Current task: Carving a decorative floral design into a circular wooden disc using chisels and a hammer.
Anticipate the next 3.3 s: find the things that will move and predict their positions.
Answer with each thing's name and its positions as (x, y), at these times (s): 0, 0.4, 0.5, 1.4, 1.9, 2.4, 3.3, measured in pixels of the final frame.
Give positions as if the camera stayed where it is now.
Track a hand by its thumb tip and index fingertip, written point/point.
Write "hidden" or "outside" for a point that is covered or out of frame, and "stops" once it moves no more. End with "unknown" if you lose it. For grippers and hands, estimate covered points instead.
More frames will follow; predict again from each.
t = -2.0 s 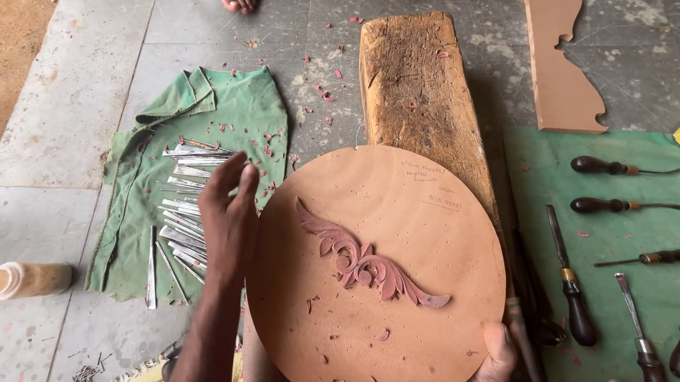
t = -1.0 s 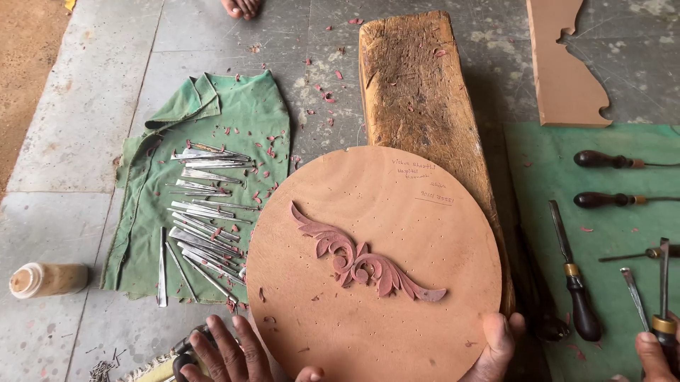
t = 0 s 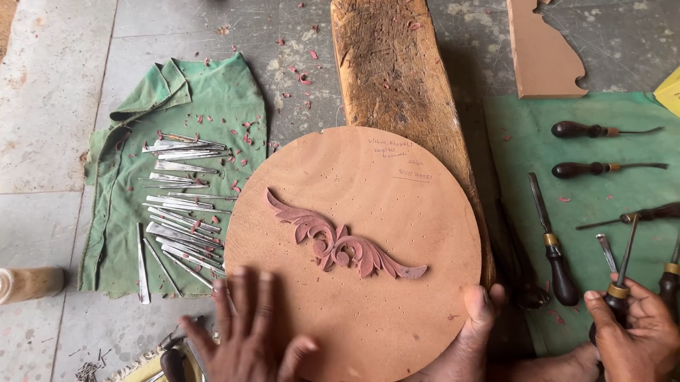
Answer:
round wooden disc with pink floral carving: (353, 255) (353, 255) (356, 255) (360, 245) (391, 231) stops
narrow chisel with dark handle and brass ferrule: (617, 290) (619, 297) (619, 297) (604, 290) (617, 298) (620, 301) (609, 304)
left hand: (312, 344)/(263, 274) (312, 339)/(228, 304) (328, 353)/(241, 322) (315, 315)/(228, 277) (306, 226)/(271, 180) (396, 277)/(384, 223) (399, 284)/(360, 220)

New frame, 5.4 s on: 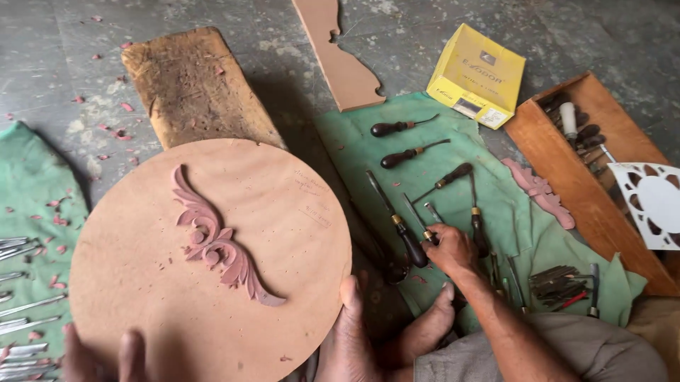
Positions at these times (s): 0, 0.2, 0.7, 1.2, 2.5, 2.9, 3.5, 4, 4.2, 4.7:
round wooden disc with pink floral carving: hidden (212, 262) (240, 262) (239, 254) (243, 243) stops
narrow chisel with dark handle and brass ferrule: (428, 235) (424, 234) (416, 250) stops
steel pincers: (375, 246) (375, 246) (394, 247) (422, 249) (154, 349) (152, 315) (158, 255) (147, 276) (103, 326) (178, 247)
right hand: (422, 245)/(428, 230) (419, 241)/(425, 224) (386, 264)/(383, 236) (433, 210)/(413, 218) (264, 265)/(250, 259) (237, 223)/(237, 246) (183, 176)/(199, 217) (190, 188)/(196, 220) (217, 212)/(215, 231) (239, 119)/(236, 168)

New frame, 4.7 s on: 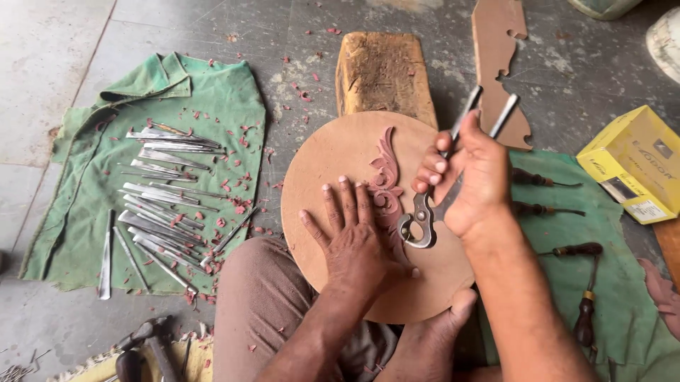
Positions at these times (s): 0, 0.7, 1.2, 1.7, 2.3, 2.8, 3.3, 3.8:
round wooden disc with pink floral carving: (385, 218) (385, 218) (385, 218) (385, 218) (385, 218) (391, 206) (349, 208) (371, 215)
steel pincers: (446, 186) (541, 216) (605, 256) (578, 263) (571, 276) stops
small thin nail: (405, 230) (387, 265) (375, 288) hidden hidden (360, 266) hidden hidden
left hand: (415, 277)/(354, 185) (437, 277)/(433, 274) (373, 296)/(374, 289) (369, 272)/(364, 266) (360, 293)/(355, 249) (356, 290)/(299, 245) (474, 321)/(446, 284) (386, 268)/(339, 218)
right hand: (471, 108)/(444, 148) (541, 153)/(499, 180) (578, 211)/(530, 209) (548, 254)/(567, 264) (559, 281)/(580, 269) (552, 311)/(569, 305) (570, 326)/(584, 313) (563, 301)/(577, 284)

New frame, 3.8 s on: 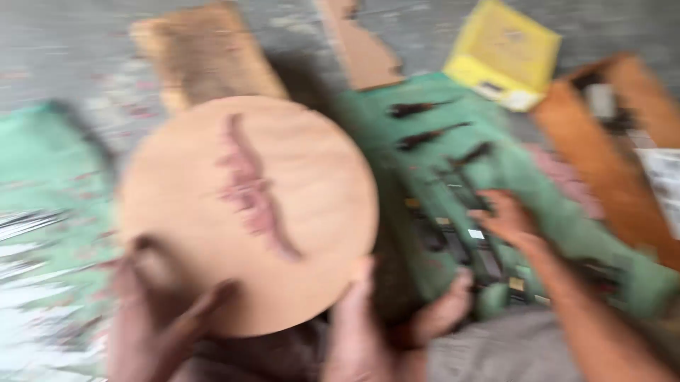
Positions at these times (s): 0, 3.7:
round wooden disc with pink floral carving: (248, 216) (266, 243)
left hand: (258, 273)/(203, 237) outside

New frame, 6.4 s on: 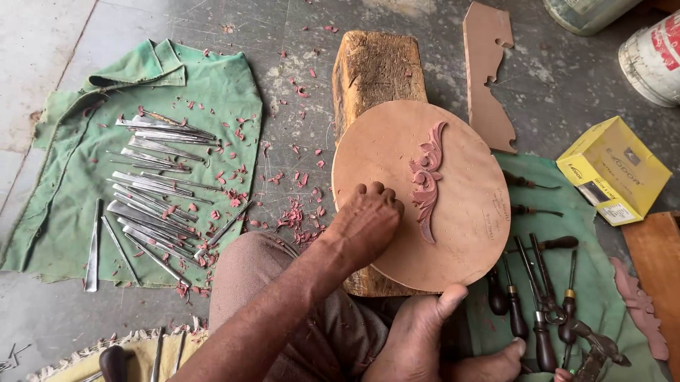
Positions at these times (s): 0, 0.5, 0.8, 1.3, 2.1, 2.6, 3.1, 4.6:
round wooden disc with pink floral carving: (422, 196) (422, 196) (426, 183) (415, 180) (407, 182) (409, 184) (415, 185) (422, 201)
small cross-peen hammer: hidden (582, 340) (531, 308) (441, 228) (399, 217) (406, 217) (411, 212) hidden
left hand: (382, 221)/(388, 217) (368, 206)/(325, 171) (378, 220)/(343, 201) (373, 218)/(346, 196) (368, 218)/(344, 197) (367, 217)/(343, 195) (368, 216)/(341, 192) (417, 184)/(425, 180)

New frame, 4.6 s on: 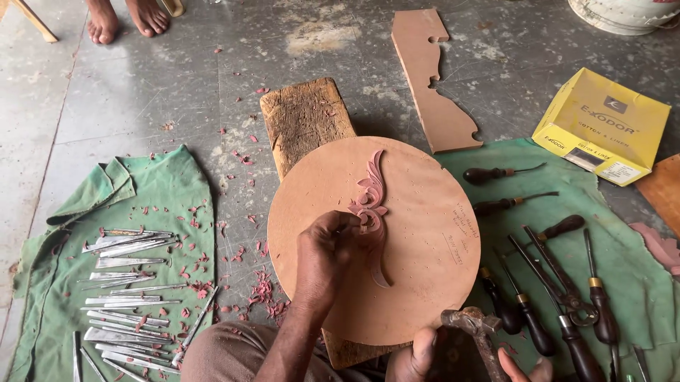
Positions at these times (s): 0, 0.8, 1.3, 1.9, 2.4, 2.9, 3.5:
small cross-peen hammer: hidden hidden hidden (423, 237) (400, 231) (404, 226) (391, 238)
left hand: (350, 230)/(357, 223) (360, 238)/(367, 233) (357, 245)/(364, 229) (361, 244)/(355, 221) (362, 242)/(353, 220) (358, 240)/(351, 220) (360, 249)/(362, 237)

